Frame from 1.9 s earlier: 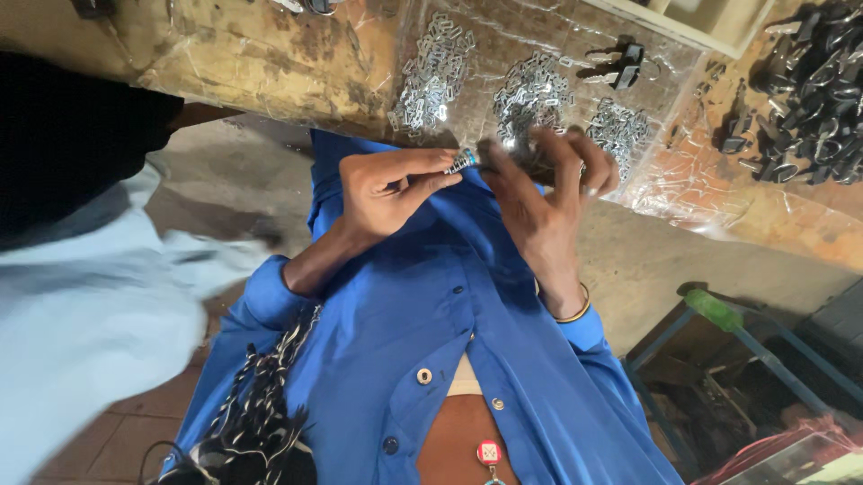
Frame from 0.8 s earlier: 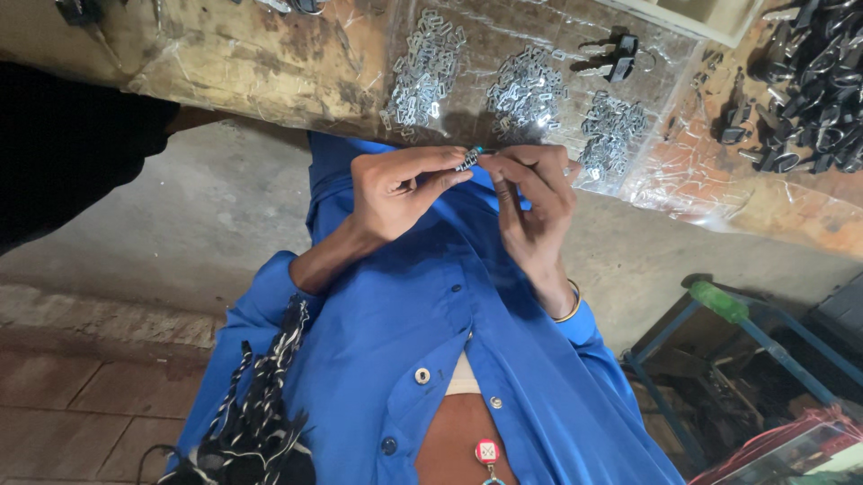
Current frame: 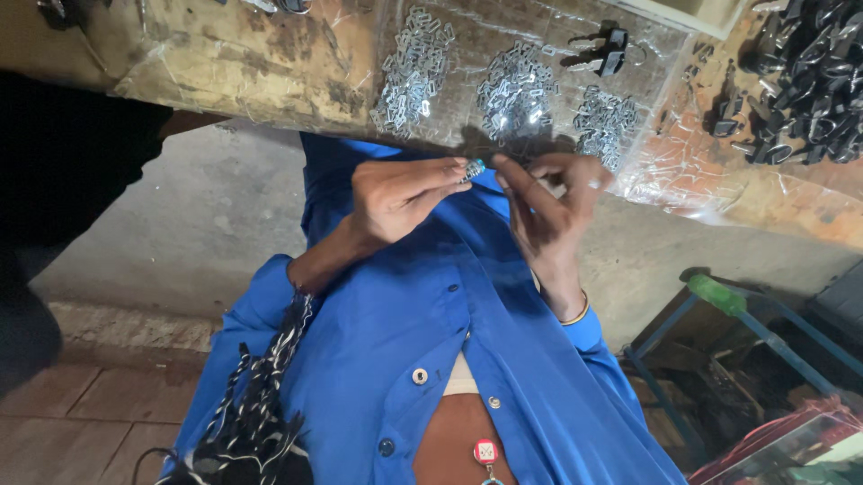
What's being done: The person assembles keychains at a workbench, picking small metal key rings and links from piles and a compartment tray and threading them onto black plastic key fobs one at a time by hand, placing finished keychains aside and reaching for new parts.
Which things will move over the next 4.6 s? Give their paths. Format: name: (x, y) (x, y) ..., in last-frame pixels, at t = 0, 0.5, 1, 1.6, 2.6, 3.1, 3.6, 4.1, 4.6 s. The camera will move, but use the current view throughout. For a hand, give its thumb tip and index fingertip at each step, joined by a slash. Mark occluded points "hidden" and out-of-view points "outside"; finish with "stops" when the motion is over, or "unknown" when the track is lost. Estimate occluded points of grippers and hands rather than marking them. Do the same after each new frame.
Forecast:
metal lock cylinder with blue end: (473, 170) (471, 161) (471, 160) (463, 158) (475, 158) (478, 168) (474, 160) (472, 156) (491, 184)
left hand: (458, 185)/(457, 169) (460, 179)/(453, 158) (455, 175)/(455, 157) (451, 174)/(446, 154) (450, 172)/(458, 156) (467, 183)/(464, 165) (466, 176)/(459, 157) (462, 173)/(458, 152) (469, 195)/(477, 184)
right hand: (492, 180)/(499, 161) (507, 179)/(514, 174) (478, 175)/(494, 173) (488, 179)/(509, 150) (476, 177)/(505, 147) (544, 161)/(567, 137) (533, 191)/(540, 182) (483, 176)/(500, 166) (474, 203)/(499, 175)

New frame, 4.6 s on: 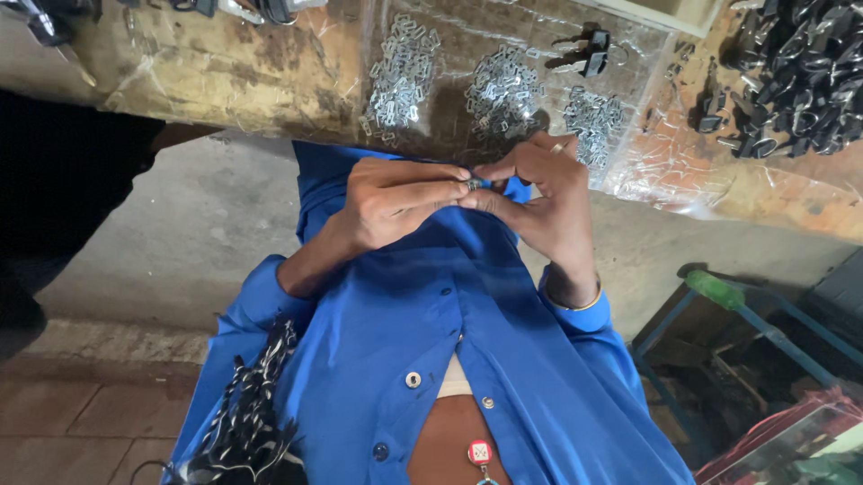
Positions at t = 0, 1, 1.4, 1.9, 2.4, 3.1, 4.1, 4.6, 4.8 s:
metal lock cylinder with blue end: (476, 183) (457, 169) (529, 269) hidden hidden hidden hidden hidden hidden
pair of black-headed keys on a ring: (591, 53) (488, 172) hidden hidden hidden hidden hidden hidden hidden
pair of black-headed keys on a ring: (709, 105) (709, 105) (709, 105) (736, 104) (741, 111) (609, 45) (609, 12) stops
left hand: (455, 196)/(462, 184) (448, 167)/(451, 150) (463, 238)/(454, 209) (462, 188)/(460, 156) outside outside outside outside outside
right hand: (460, 203)/(483, 174) (487, 184)/(505, 166) (601, 234)/(598, 227) (725, 118)/(769, 79) (758, 119)/(781, 96) (614, 69)/(629, 50) outside outside outside

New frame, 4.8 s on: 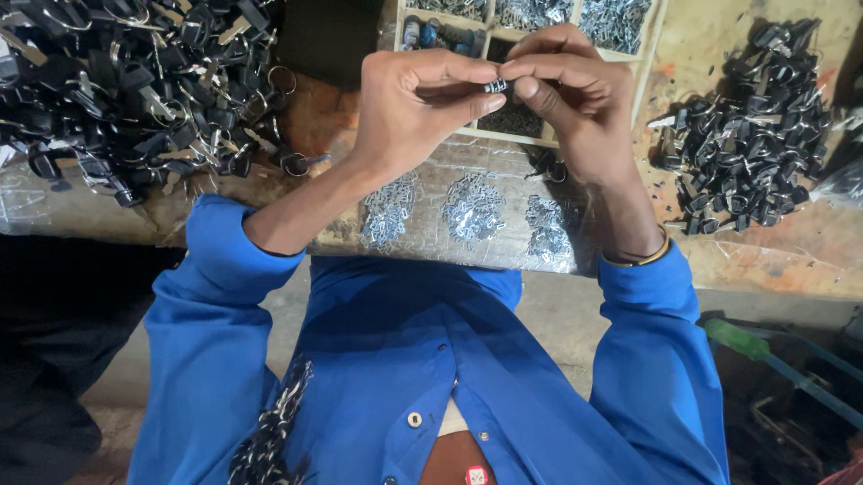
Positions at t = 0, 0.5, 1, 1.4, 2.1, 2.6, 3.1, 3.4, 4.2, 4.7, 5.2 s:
right hand: (514, 92)/(508, 74) (502, 89)/(499, 72) (517, 89)/(515, 62) (533, 69)/(543, 69) (512, 83)/(511, 72) (505, 90)/(508, 79) (501, 89)/(506, 74) (516, 69)/(532, 65) (513, 78)/(520, 78) (506, 89)/(512, 83) (505, 86)/(514, 88)

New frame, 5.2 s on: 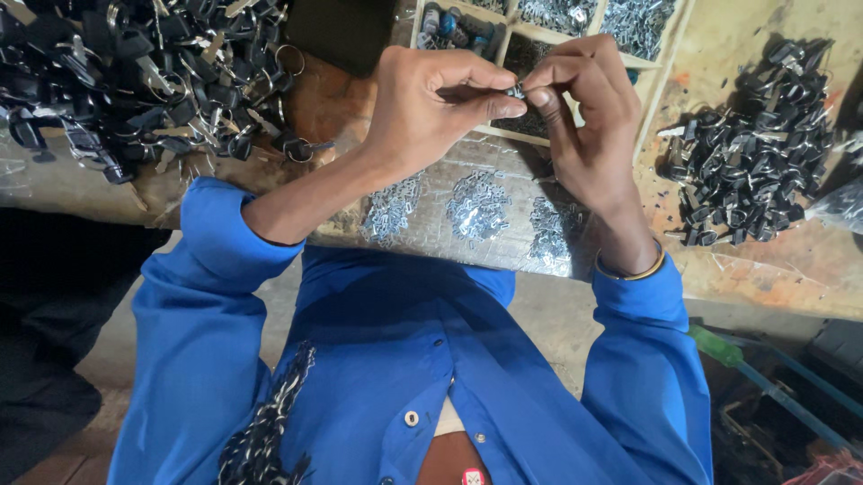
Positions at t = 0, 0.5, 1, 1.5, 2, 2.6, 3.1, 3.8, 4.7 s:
right hand: (531, 86)/(540, 89) (544, 84)/(548, 74) (557, 73)/(562, 75) (544, 75)/(547, 70) (552, 77)/(562, 59) (542, 90)/(545, 81) (551, 107)/(535, 90) (538, 89)/(540, 81) (527, 93)/(529, 86)

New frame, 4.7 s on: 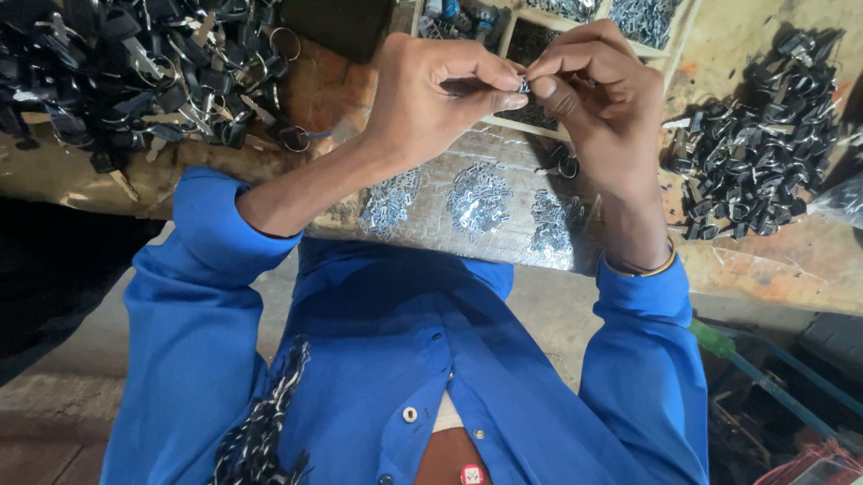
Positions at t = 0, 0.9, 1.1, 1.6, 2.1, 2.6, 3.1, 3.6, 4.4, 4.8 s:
metal lock cylinder with blue end: (523, 85) (539, 104) (520, 175) (435, 300) (433, 291) (443, 280) (439, 283) (456, 292) (448, 277) (442, 281)
pair of black-headed keys on a ring: (561, 159) (561, 178) (564, 184) (547, 181) (541, 176) stops
left hand: (518, 92)/(517, 77) (524, 123)/(517, 104) (494, 189)/(488, 174) (425, 310)/(415, 301) (427, 299)/(426, 285) (436, 291)/(432, 276) (427, 292)/(427, 282) (446, 301)/(445, 288) (441, 289)/(437, 274) (436, 289)/(431, 275)
right hand: (535, 83)/(537, 76) (580, 196)/(587, 190) (574, 214)/(590, 202) (553, 218)/(577, 203) (470, 296)/(477, 288) (468, 292)/(473, 289) (447, 293)/(471, 281) (512, 271)/(530, 251) (498, 296)/(501, 299) (456, 291)/(464, 291)

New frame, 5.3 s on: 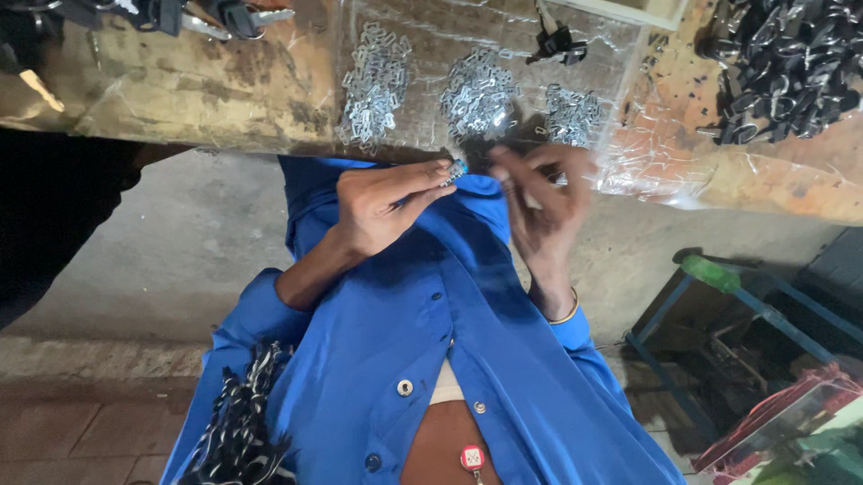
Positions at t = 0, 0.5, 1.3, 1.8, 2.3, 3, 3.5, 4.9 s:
metal lock cylinder with blue end: (454, 171) (444, 163) (443, 161) (441, 162) (449, 170) (429, 158) (417, 158) (364, 166)
left hand: (442, 186)/(440, 169) (429, 179)/(430, 162) (430, 177)/(429, 158) (425, 180)/(426, 158) (438, 184)/(435, 167) (418, 177)/(413, 157) (410, 176)/(404, 154) (357, 184)/(347, 164)
right hand: (486, 177)/(496, 153) (509, 195)/(503, 187) (498, 186)/(497, 174) (457, 175)/(471, 170) (490, 174)/(492, 163) (492, 190)/(502, 185) (429, 174)/(447, 155) (396, 178)/(395, 169)

